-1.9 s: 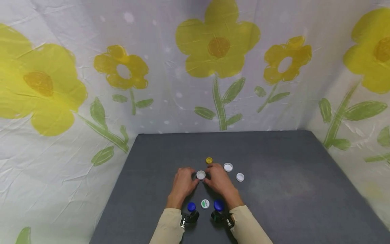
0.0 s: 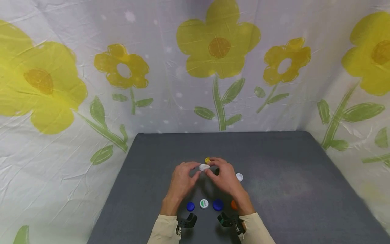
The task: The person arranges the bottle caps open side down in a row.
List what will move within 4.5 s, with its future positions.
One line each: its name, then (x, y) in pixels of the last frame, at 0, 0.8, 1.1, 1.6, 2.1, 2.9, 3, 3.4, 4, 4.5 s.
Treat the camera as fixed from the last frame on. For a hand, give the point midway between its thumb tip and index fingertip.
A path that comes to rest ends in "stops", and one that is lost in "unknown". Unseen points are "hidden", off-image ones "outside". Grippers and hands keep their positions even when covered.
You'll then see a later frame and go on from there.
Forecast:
large white bottle cap: (204, 167) (203, 165) (203, 164) (201, 166) (194, 176) (190, 188) (190, 189) (192, 190) (192, 190) hidden
left hand: (197, 168) (196, 166) (196, 165) (195, 166) (188, 177) (184, 189) (184, 189) (186, 178) (205, 165) (213, 170)
right hand: (202, 168) (201, 164) (201, 164) (199, 166) (193, 176) (189, 188) (190, 189) (198, 178) (217, 168) (217, 171)

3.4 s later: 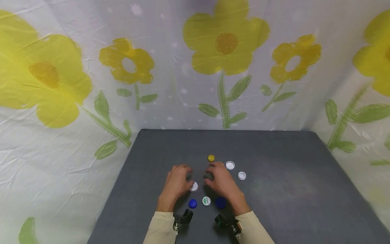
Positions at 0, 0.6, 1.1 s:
left hand: (189, 176) (209, 163) (216, 168)
right hand: (201, 175) (220, 166) (220, 169)

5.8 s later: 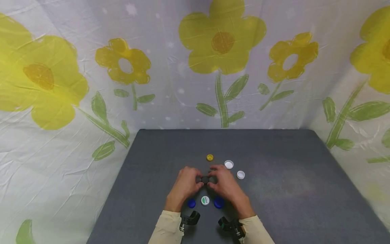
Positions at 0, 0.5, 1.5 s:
left hand: (200, 180) (199, 184) (215, 166)
right hand: (204, 179) (204, 184) (227, 167)

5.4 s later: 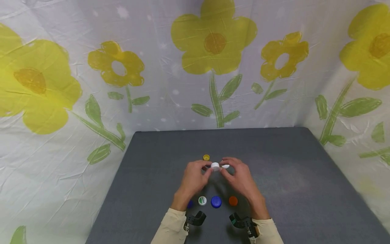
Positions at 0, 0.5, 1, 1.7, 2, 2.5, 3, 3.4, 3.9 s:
small white bottle cap: (215, 166) (214, 168) (216, 168) (215, 176) (214, 179) (215, 183) stops
left hand: (210, 166) (209, 168) (208, 166) (209, 176) (208, 180) (209, 183) (209, 183) (210, 168) (216, 161)
right hand: (216, 167) (213, 168) (213, 169) (213, 177) (213, 180) (213, 184) (214, 185) (221, 169) (226, 163)

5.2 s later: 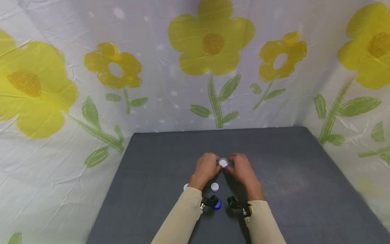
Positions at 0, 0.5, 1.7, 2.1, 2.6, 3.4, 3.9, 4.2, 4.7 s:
white cap with translucent rim: (224, 163) (221, 160) (219, 163) (216, 160) (215, 160) (226, 165) (229, 177) (230, 182) (230, 186)
left hand: (217, 163) (215, 161) (212, 162) (209, 161) (208, 161) (220, 166) (224, 177) (224, 182) (224, 185)
right hand: (223, 164) (220, 161) (217, 164) (217, 158) (214, 160) (224, 166) (227, 178) (228, 182) (228, 186)

